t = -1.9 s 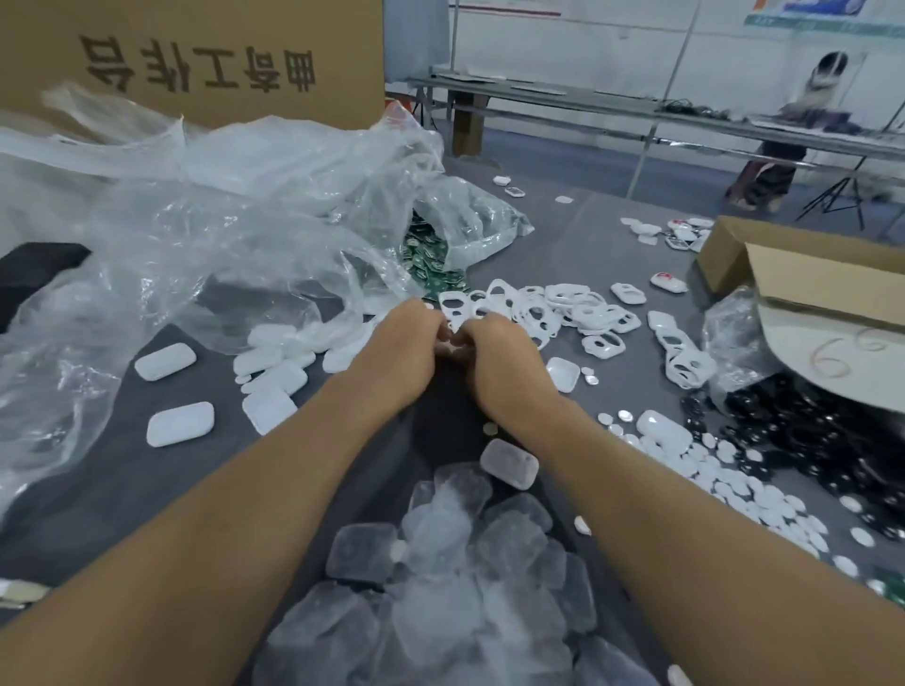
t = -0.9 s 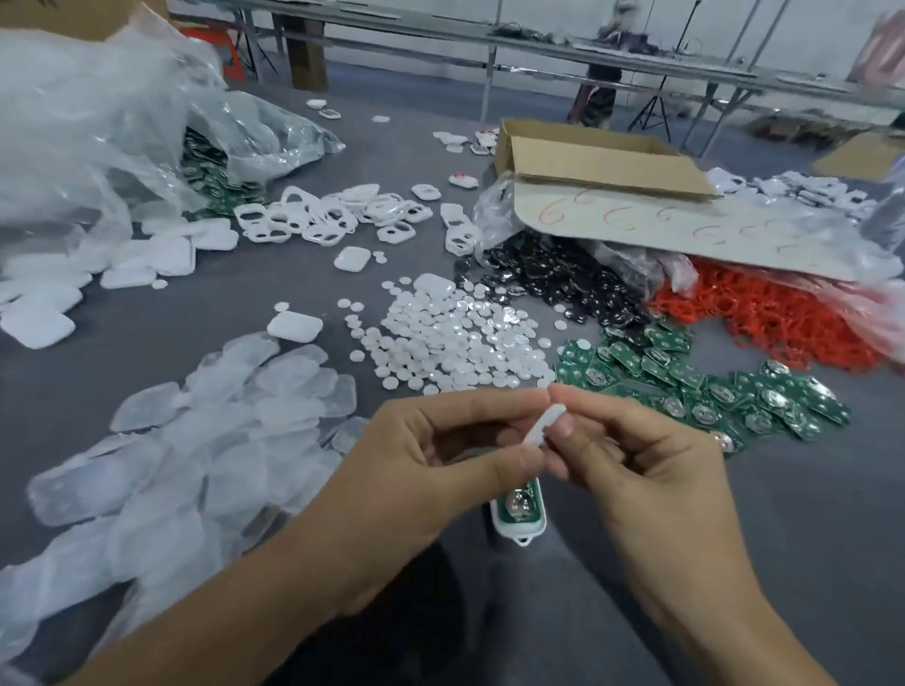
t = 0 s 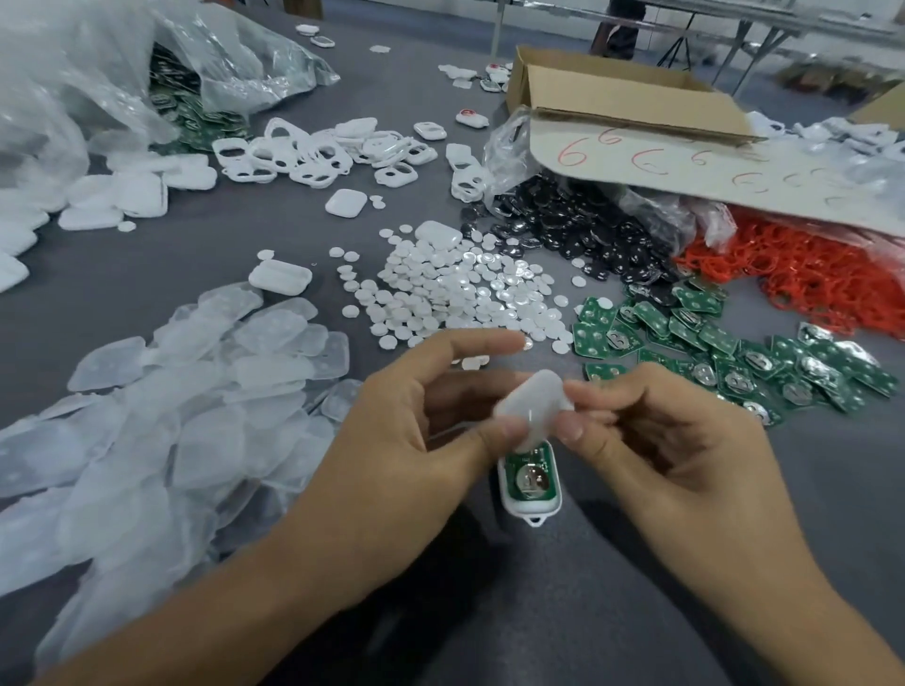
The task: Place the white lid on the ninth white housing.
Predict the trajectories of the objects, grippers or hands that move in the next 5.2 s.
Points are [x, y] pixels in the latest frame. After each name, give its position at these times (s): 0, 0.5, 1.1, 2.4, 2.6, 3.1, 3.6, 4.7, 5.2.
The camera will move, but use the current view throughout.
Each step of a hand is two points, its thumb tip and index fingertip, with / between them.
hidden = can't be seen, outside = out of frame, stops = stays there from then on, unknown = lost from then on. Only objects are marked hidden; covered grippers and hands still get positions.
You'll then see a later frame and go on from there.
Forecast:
white lid: [532, 406] [529, 418] [579, 429] [577, 441] [578, 465] [578, 465] [578, 465] hidden hidden
left hand: [534, 429]/[528, 342] [512, 376]/[508, 331] [568, 499]/[556, 420] [559, 506]/[538, 447] [553, 537]/[534, 421] [546, 542]/[519, 414] [546, 542]/[519, 416] [547, 542]/[526, 418] [550, 540]/[527, 418]
right hand: [566, 424]/[569, 404] [551, 457]/[528, 448] [585, 458]/[599, 425] [571, 476]/[558, 421] [524, 503]/[523, 465] [522, 507]/[522, 477] [522, 503]/[518, 473] stops

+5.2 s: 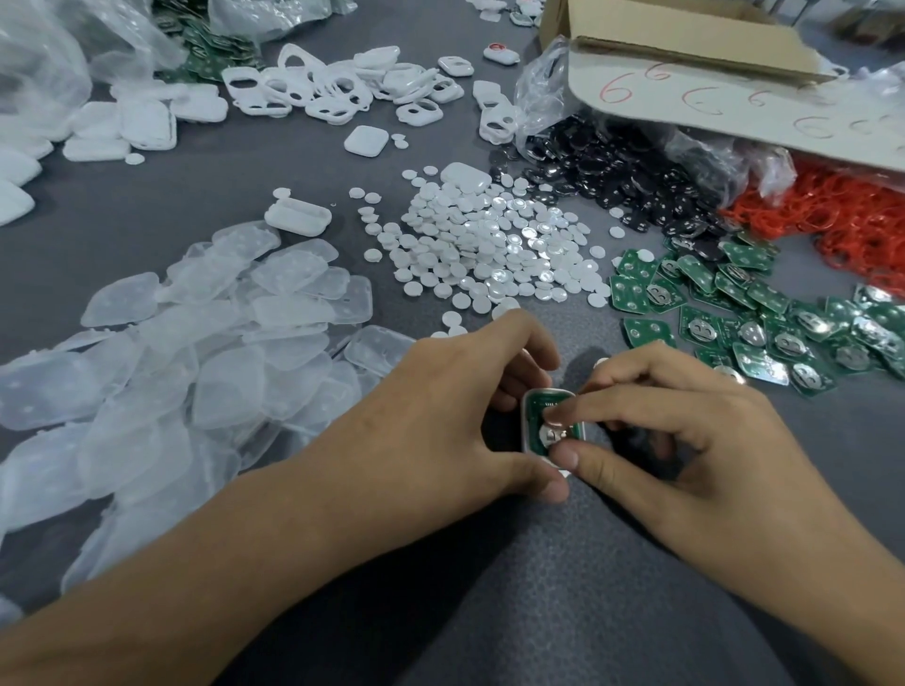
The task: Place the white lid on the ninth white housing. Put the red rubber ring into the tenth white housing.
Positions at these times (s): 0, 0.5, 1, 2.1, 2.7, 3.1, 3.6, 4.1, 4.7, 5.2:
white lid: hidden [617, 397] [561, 431] [559, 379] [564, 383] [840, 439] hidden hidden hidden hidden
white housing: [553, 429] [552, 431] [537, 429] [559, 396] [564, 407] [834, 454] hidden hidden hidden hidden
white housing: hidden hidden hidden hidden hidden hidden hidden hidden [434, 99] [536, 246]
left hand: [587, 495]/[567, 368] [584, 494]/[574, 365] [553, 474]/[564, 349] [556, 407]/[565, 362] [578, 397]/[569, 358] [835, 487]/[868, 425] unknown
right hand: [561, 460]/[550, 427] [611, 434]/[590, 371] [560, 477]/[543, 410] [575, 393]/[567, 357] [582, 381]/[570, 346] [862, 451]/[875, 437] unknown

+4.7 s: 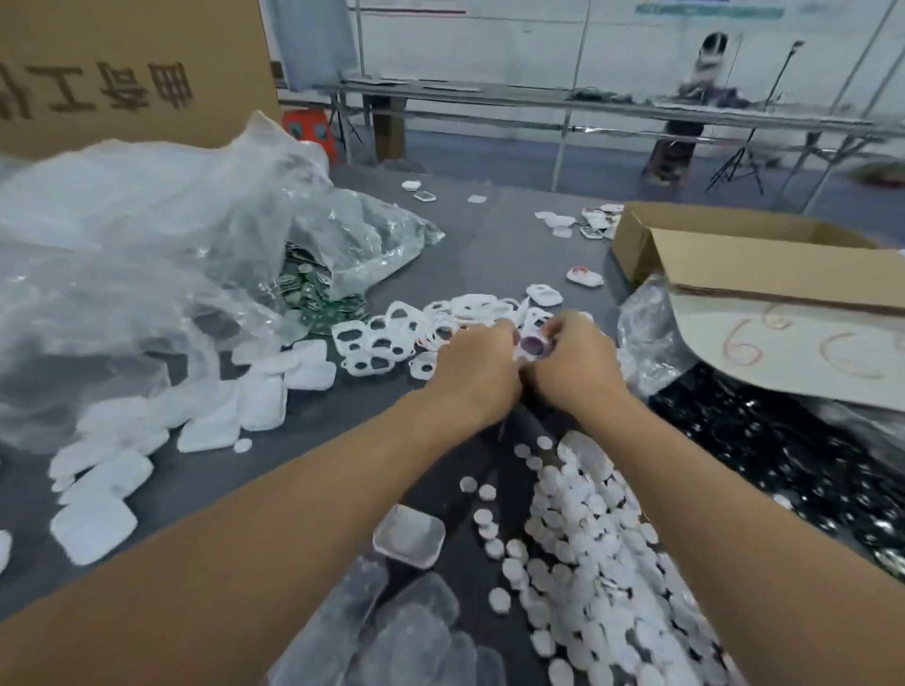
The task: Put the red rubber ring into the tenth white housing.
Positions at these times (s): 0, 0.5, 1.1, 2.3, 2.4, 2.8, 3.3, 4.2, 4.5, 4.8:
white housing: [533, 344] outside outside hidden hidden outside stops
left hand: [508, 360]/[507, 353] outside outside outside outside outside outside outside outside outside
right hand: [523, 357]/[539, 344] outside outside outside outside outside outside outside outside outside

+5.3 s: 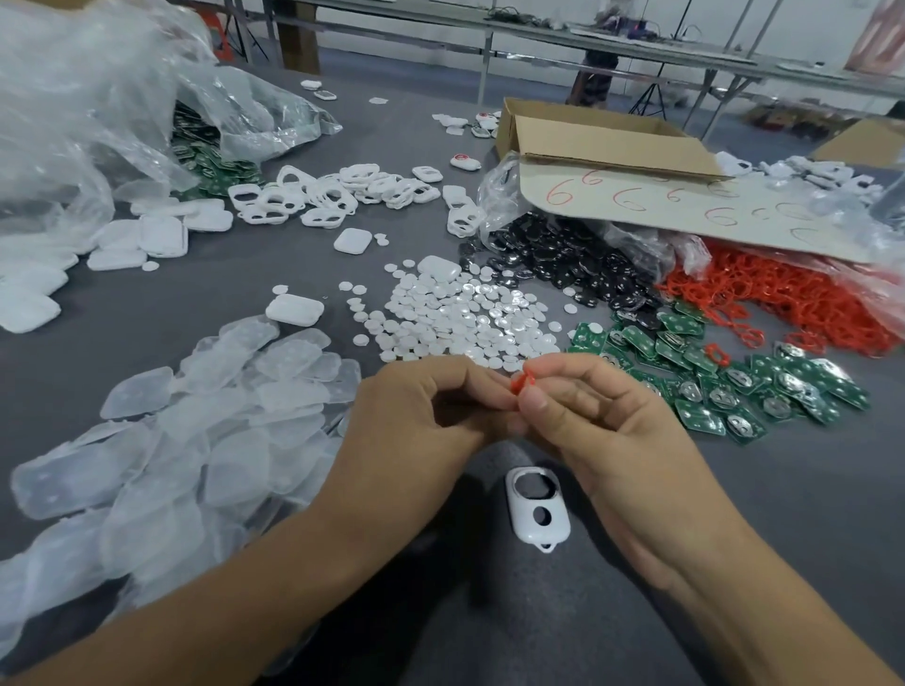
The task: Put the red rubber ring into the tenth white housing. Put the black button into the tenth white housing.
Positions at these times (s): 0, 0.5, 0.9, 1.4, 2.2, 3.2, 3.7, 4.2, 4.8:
white housing: [537, 506] [537, 501] [540, 502] [540, 505] [536, 498] [504, 493] stops
red rubber ring: [520, 380] [534, 476] [536, 482] [530, 485] [531, 479] [505, 477] stops
left hand: [526, 425]/[525, 405] [571, 559]/[538, 408] [569, 567]/[533, 413] [567, 566]/[529, 417] [577, 553]/[532, 421] [484, 428]/[506, 398] [457, 391]/[472, 386] [572, 287]/[579, 282] [555, 315]/[555, 298]
right hand: [530, 405]/[524, 372] [534, 488]/[530, 469] [534, 494]/[528, 484] [540, 505]/[526, 495] [518, 499]/[523, 454] [524, 461]/[516, 443] [545, 392]/[536, 378] [597, 305]/[594, 303] [576, 321]/[563, 303]

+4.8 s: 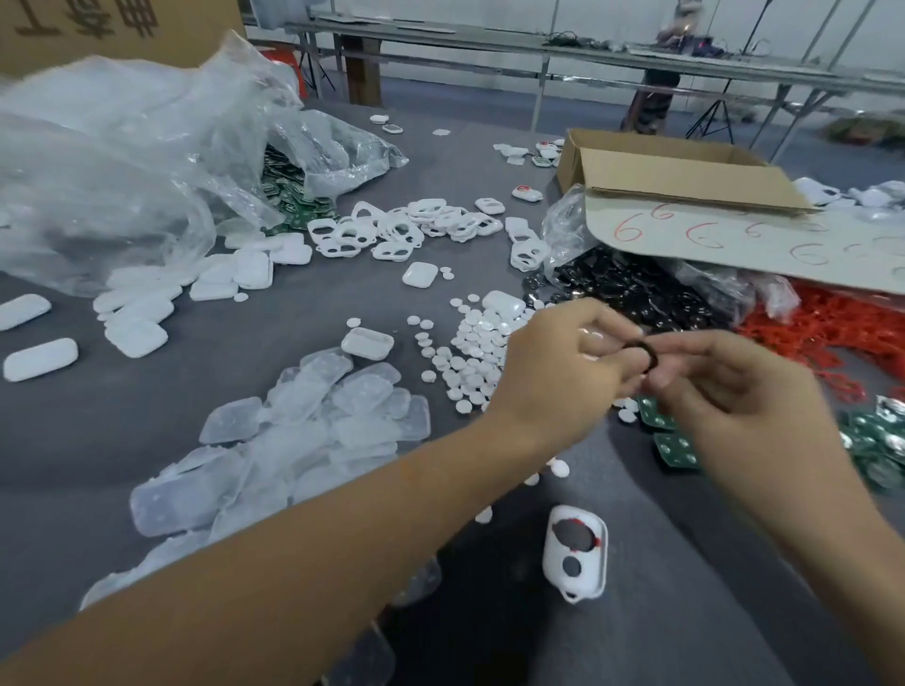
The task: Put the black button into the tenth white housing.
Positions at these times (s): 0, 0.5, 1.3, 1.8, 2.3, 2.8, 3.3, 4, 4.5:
white housing: [575, 552] [575, 552] [575, 552] [575, 552] [577, 554] [577, 555] [552, 527] [566, 529] [572, 529]
red rubber ring: [575, 535] [575, 535] [575, 535] [575, 535] [579, 532] [564, 522] [550, 513] [561, 516] [568, 515]
black button: [639, 356] [593, 453] [599, 460] [588, 498] [579, 530] [571, 532] [548, 513] [560, 515] [565, 515]
small white round button: hidden hidden hidden hidden hidden hidden hidden [616, 519] [591, 534]
left hand: [631, 364]/[631, 347] [612, 485]/[608, 428] [623, 497]/[598, 412] [627, 489]/[601, 456] [609, 629]/[609, 420] [595, 633]/[600, 468] [596, 609]/[558, 498] [614, 601]/[577, 495] [618, 605]/[589, 498]
right hand: [654, 372]/[642, 354] [590, 475]/[589, 443] [623, 465]/[591, 420] [607, 471]/[596, 422] [575, 554]/[575, 534] [553, 542]/[579, 525] [570, 473]/[573, 479] [613, 530]/[622, 525] [587, 531]/[590, 534]

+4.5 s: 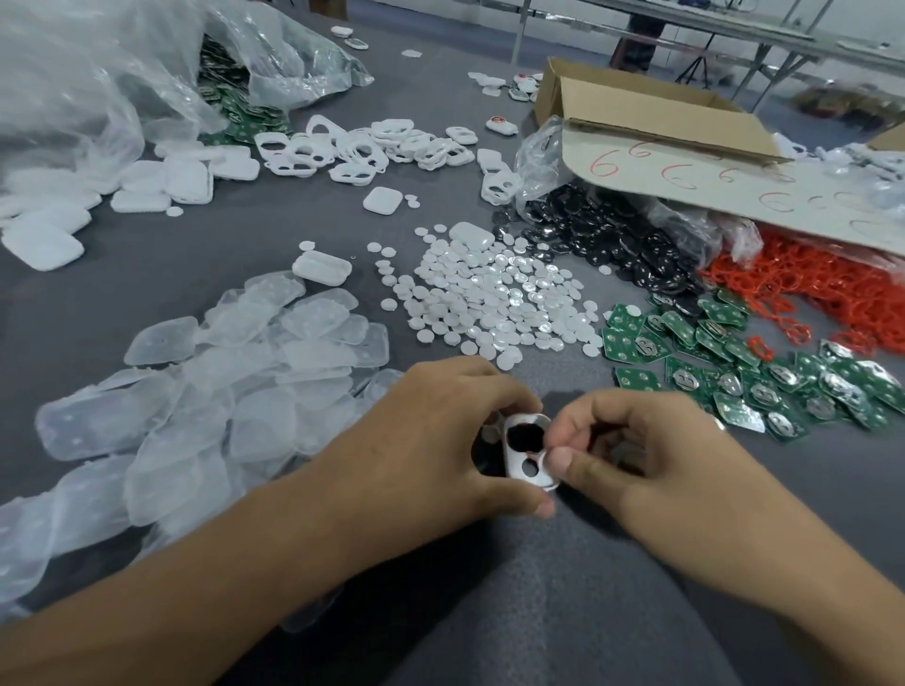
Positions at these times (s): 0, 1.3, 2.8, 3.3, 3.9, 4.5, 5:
white housing: [530, 453] [534, 450] [544, 432] [550, 434] [547, 462] [530, 452] [531, 452]
red rubber ring: [527, 440] [531, 436] [540, 418] [540, 421] [538, 442] [523, 434] hidden
black button: [525, 437] [530, 436] [541, 416] [540, 416] [535, 443] [525, 437] [523, 436]
left hand: [571, 519]/[549, 422] [566, 520]/[554, 423] [537, 414]/[553, 398] [541, 416]/[549, 406] [542, 442]/[552, 430] [534, 428]/[535, 422] [531, 427]/[532, 420]
right hand: [545, 453]/[549, 454] [532, 462]/[538, 415] [530, 450]/[524, 409] [544, 458]/[549, 449] [540, 484]/[560, 442] [542, 475]/[533, 475] [529, 468]/[548, 476]

